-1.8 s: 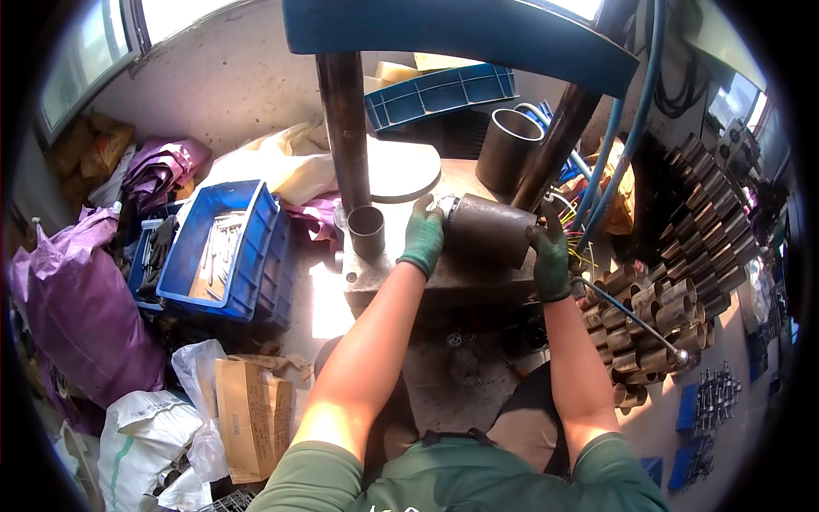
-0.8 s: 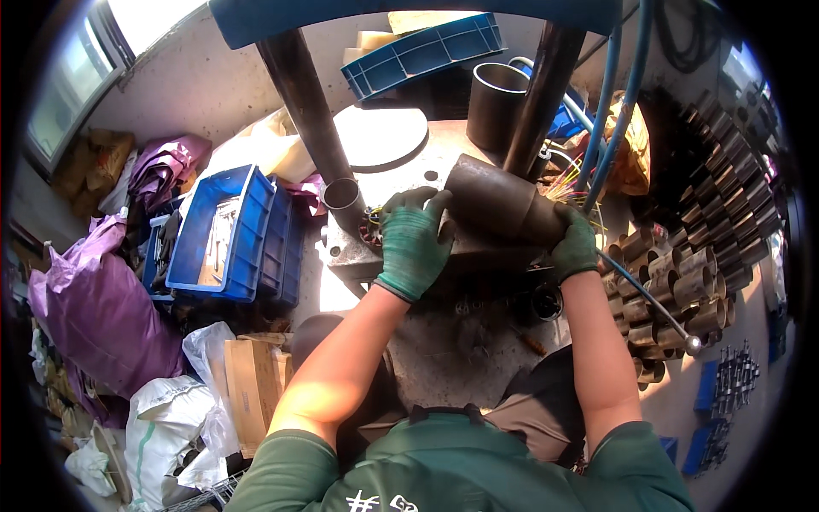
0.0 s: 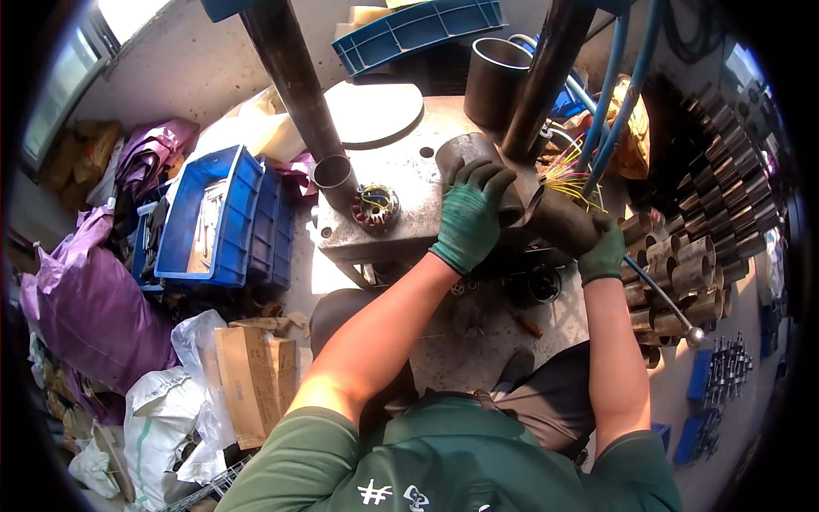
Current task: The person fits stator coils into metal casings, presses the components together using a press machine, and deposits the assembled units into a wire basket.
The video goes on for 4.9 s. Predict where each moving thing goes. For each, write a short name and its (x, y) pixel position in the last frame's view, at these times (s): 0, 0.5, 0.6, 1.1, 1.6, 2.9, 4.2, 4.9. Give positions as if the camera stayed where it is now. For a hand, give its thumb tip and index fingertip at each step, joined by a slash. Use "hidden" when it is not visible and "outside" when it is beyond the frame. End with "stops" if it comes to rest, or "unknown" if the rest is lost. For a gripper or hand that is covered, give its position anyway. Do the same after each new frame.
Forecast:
copper-wound stator coil: (375, 207) (375, 207) (375, 207) (377, 208) (380, 209) (482, 242) (519, 258) (603, 314)
wide dark steel sleeve: (476, 173) (452, 172) (444, 154) (441, 141) stops
thick-walled steel cylinder: (563, 221) (538, 197) (529, 196) (521, 183) (516, 168) stops
left hand: (497, 200)/(511, 171) (436, 167)/(414, 135) (430, 154)/(411, 125) (427, 164)/(413, 133) (380, 216)/(370, 199) (443, 218)/(468, 225) (490, 284)/(511, 253) (463, 297)/(480, 279)
right hand: (597, 214)/(590, 210) (560, 197)/(571, 174) (549, 197)/(555, 171) (542, 203)/(549, 174) (554, 188)/(552, 176) (512, 251)/(497, 234) (511, 258)/(503, 242) (604, 308)/(604, 301)

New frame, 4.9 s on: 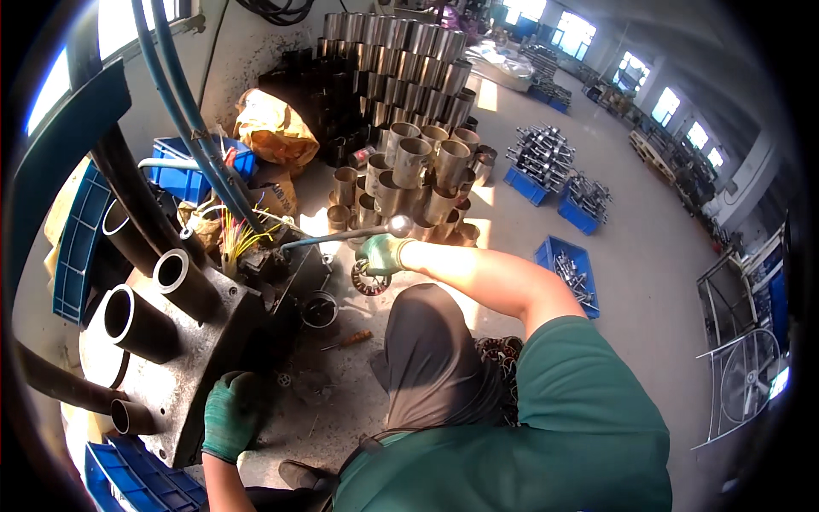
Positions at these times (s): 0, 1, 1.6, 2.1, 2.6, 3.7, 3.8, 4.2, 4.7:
copper-wound stator coil: (371, 275) (565, 349) (581, 396) (545, 424) hidden hidden hidden hidden hidden
left hand: (259, 399)/(251, 377) (279, 443)/(277, 426) (274, 434)/(271, 425) (265, 438)/(262, 427) (270, 422)/(263, 410) unknown
right hand: (368, 270)/(366, 265) (565, 348)/(567, 349) (580, 397)/(580, 399) (549, 426)/(546, 428) (576, 361)/(569, 370) (294, 314)/(286, 314) (293, 316)/(286, 317) (296, 314)/(291, 314) (302, 306)/(297, 305)

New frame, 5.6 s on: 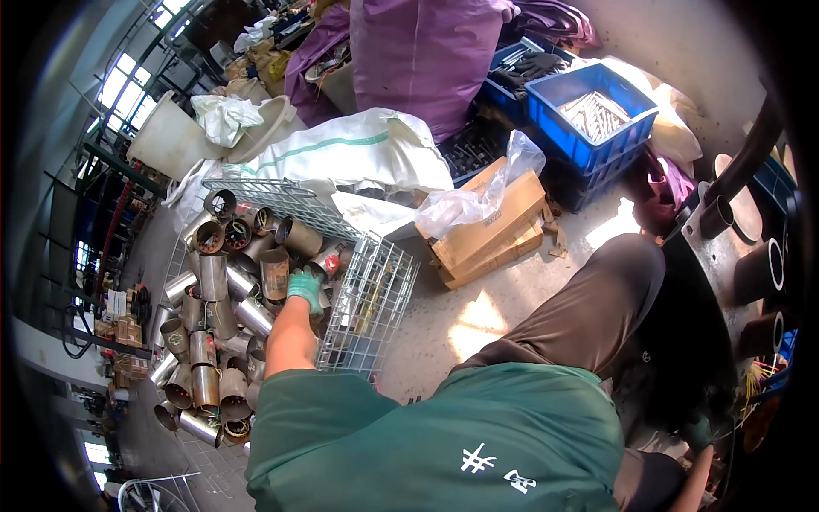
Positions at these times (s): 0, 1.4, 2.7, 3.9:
shiny red-labelled casing with wired stator: (314, 275) (718, 379) (707, 394) (740, 379)
left hand: (319, 311)/(318, 278) (750, 359)/(751, 348) (713, 389)/(725, 380) (741, 299)/(741, 308)
right hand: (687, 414)/(686, 412) (742, 390)/(728, 358) (728, 409)/(722, 371) unknown

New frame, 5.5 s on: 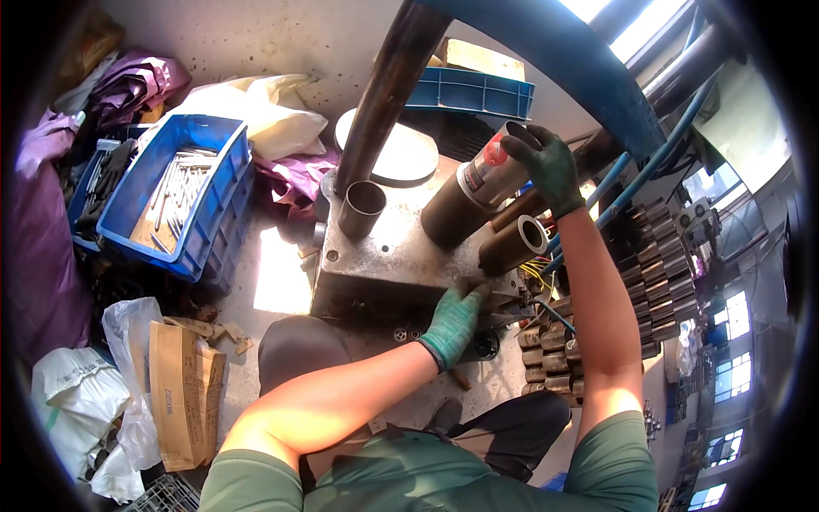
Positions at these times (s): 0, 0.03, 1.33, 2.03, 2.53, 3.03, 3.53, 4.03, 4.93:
thick-walled steel cylinder: (513, 246) (513, 246) (513, 246) (513, 283) (569, 128) (567, 120) (563, 128) (572, 147) (572, 147)
small thin-walled steel tube: (361, 210) (361, 210) (361, 210) (361, 210) (361, 210) (361, 210) (361, 210) (406, 178) (533, 101)
blue lever with ball knob: (558, 316) (558, 316) (590, 299) (594, 302) (597, 309) stops
left hand: (483, 290)/(485, 283) (483, 290)/(485, 282) (481, 272)/(463, 233) (498, 290)/(485, 248) (532, 105)/(528, 66) (534, 91)/(528, 63) (518, 110)/(510, 72) (458, 144)/(430, 97) (527, 130)/(522, 83)
right hand: (504, 141)/(511, 131) (505, 141)/(512, 130) (649, 286)/(668, 288) (650, 291)/(662, 285) (658, 295)/(657, 290) (660, 293)/(656, 289) (660, 294)/(657, 289) (660, 299)/(659, 291) (654, 293)/(653, 285)

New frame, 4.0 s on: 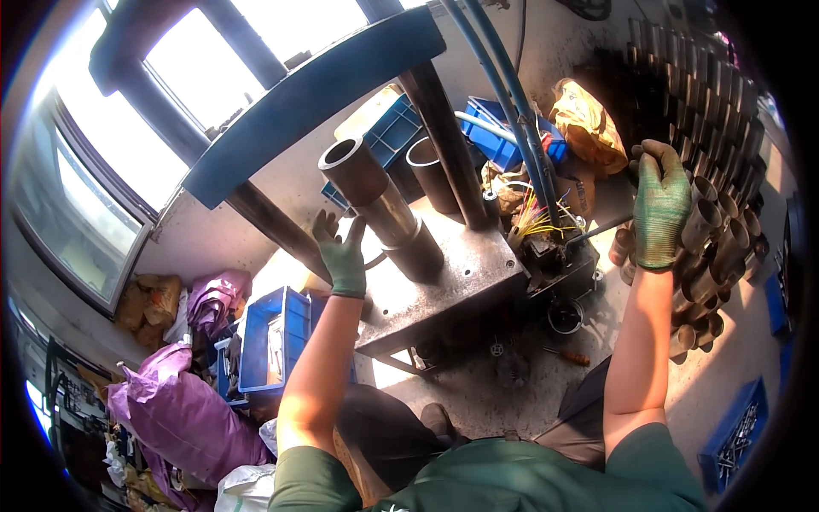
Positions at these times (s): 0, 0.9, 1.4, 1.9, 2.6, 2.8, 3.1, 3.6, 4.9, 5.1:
small thin-walled steel tube: (342, 272) (310, 195) (330, 129) (333, 131) (339, 139) (339, 142) (341, 147) (344, 153) (350, 156) (352, 160)
blue lever with ball knob: (607, 225) (609, 224) (610, 241) (616, 289) (618, 293) (616, 293) (615, 293) (607, 262) (613, 293) (613, 293)
left hand: (359, 221)/(324, 211) (343, 197)/(313, 179) (356, 131)/(330, 135) (359, 129)/(333, 139) (367, 135)/(337, 143) (368, 139)/(338, 146) (370, 142)/(338, 149) (369, 148)/(341, 154) (373, 153)/(348, 159) (375, 157)/(350, 163)
right hand: (645, 150)/(639, 142) (629, 152)/(624, 143) (631, 199)/(627, 180) (634, 366)/(642, 358) (628, 365)/(641, 356) (629, 364)/(641, 355) (628, 359)/(640, 356) (632, 273)/(626, 257) (621, 358)/(636, 355) (617, 358)/(635, 354)

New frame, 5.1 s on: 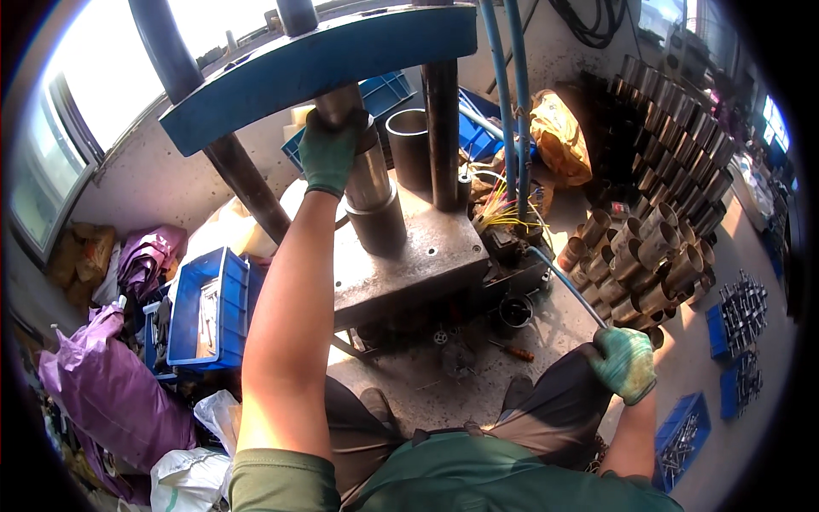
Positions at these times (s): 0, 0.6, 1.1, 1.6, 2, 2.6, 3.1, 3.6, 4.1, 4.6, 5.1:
small thin-walled steel tube: (340, 109) (342, 119) (346, 128) (347, 132) (347, 133) (345, 142) (343, 144) (344, 142) (349, 140) (343, 133) (347, 147)
blue lever with ball knob: (573, 291) (573, 291) (573, 291) (577, 278) (579, 290) (577, 285) (573, 274) (562, 205) (572, 199) stops
left hand: (364, 112)/(331, 115) (368, 123)/(334, 123) (371, 133)/(336, 128) (373, 136)/(332, 120) (376, 134)/(336, 118) (375, 136)/(346, 128) (373, 135)/(347, 127) (369, 134)/(340, 126) (370, 147)/(349, 117) (366, 134)/(355, 128) (372, 147)/(360, 150)
right hand: (584, 349)/(600, 347) (582, 352)/(600, 348) (586, 351)/(602, 348) (604, 334)/(599, 317) (601, 357)/(604, 349) (603, 348)/(600, 339) (608, 316)/(605, 303) (563, 110)/(578, 112) (572, 115)/(582, 118) stops

